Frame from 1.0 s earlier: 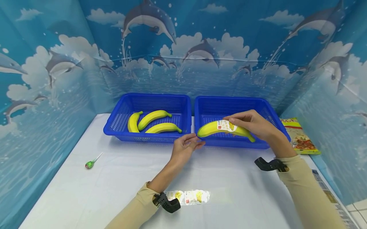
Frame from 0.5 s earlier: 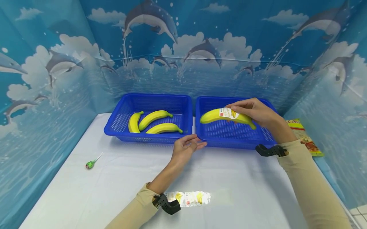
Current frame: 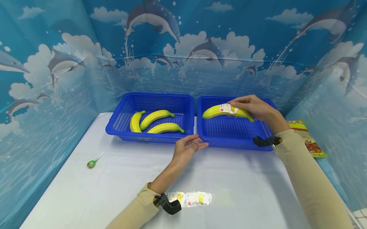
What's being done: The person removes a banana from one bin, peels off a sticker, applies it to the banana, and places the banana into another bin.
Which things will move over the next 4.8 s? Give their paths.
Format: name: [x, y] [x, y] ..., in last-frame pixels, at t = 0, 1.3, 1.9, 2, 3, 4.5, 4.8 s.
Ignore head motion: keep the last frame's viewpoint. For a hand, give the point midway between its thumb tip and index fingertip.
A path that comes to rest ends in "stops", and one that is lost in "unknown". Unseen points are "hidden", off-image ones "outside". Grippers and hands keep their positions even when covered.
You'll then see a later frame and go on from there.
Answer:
yellow banana with label: [228, 109] [218, 107] [219, 115] [220, 115] [217, 116] [222, 117] [222, 117]
right hand: [235, 103] [232, 104] [233, 112] [233, 112] [230, 115] [230, 106] [230, 103]

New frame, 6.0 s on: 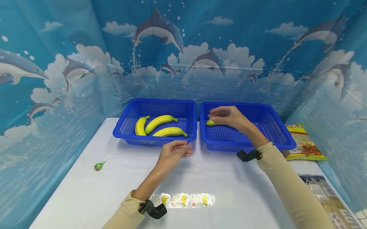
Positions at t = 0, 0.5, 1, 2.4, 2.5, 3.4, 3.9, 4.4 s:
left hand: [193, 145] [170, 136] [149, 128] [121, 130] stops
right hand: [216, 115] [202, 121] [190, 126] [176, 117] [176, 116] [166, 105] [166, 108] [167, 113]

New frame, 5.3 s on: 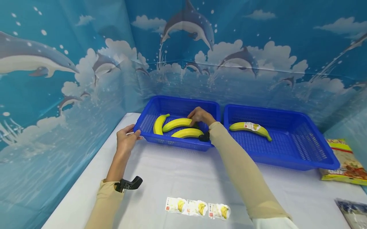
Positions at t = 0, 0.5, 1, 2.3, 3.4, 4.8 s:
yellow banana: [179, 123] [180, 122] [183, 116] [192, 118] [210, 142] [231, 175]
right hand: [194, 122] [194, 121] [195, 114] [206, 115] [226, 138] [248, 173]

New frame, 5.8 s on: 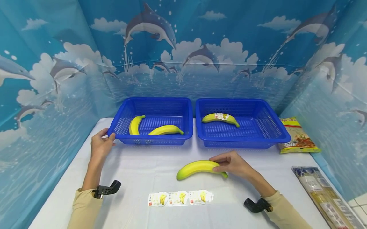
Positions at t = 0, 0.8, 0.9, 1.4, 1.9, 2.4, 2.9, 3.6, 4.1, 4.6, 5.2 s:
left hand: [116, 131] [126, 129] [134, 128] [172, 147] [198, 173] [202, 192] [196, 195] [193, 200] [192, 198] [191, 194] [190, 193]

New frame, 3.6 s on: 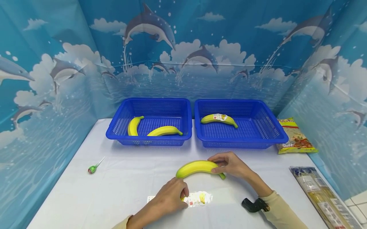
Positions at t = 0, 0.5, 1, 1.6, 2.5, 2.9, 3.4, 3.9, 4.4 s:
sticker backing strip: [191, 199] [190, 193] [190, 192] [190, 194] [193, 198] [195, 195] [197, 190] [199, 188] [199, 188]
white banana sticker: [200, 198] [197, 191] [198, 191] [198, 193] [200, 196] [202, 194] [205, 190] [207, 188] [207, 187]
left hand: [192, 200] [191, 199] [191, 195] [189, 194] [194, 197] [198, 197] [200, 191] [202, 188] [203, 188]
right hand: [215, 166] [216, 166] [216, 166] [216, 166] [212, 169] [205, 186] [204, 186] [205, 184] [207, 184]

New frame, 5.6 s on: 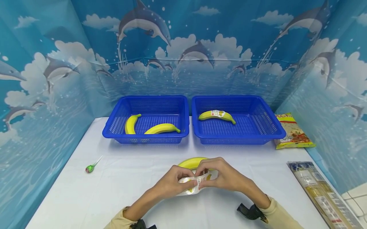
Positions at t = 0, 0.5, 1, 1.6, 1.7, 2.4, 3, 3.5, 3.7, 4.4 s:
sticker backing strip: [195, 187] [196, 185] [199, 193] [199, 207] stops
white banana sticker: [205, 179] [207, 184] [207, 180] [207, 177] [207, 177] [202, 168] [200, 163] stops
left hand: [203, 184] [202, 183] [201, 191] [203, 177] [203, 176] [198, 169] [197, 163] [195, 163] [197, 162] [199, 162]
right hand: [202, 183] [208, 181] [209, 174] [206, 172] [206, 172] [211, 164] [209, 158] [207, 158] [207, 157] [207, 161]

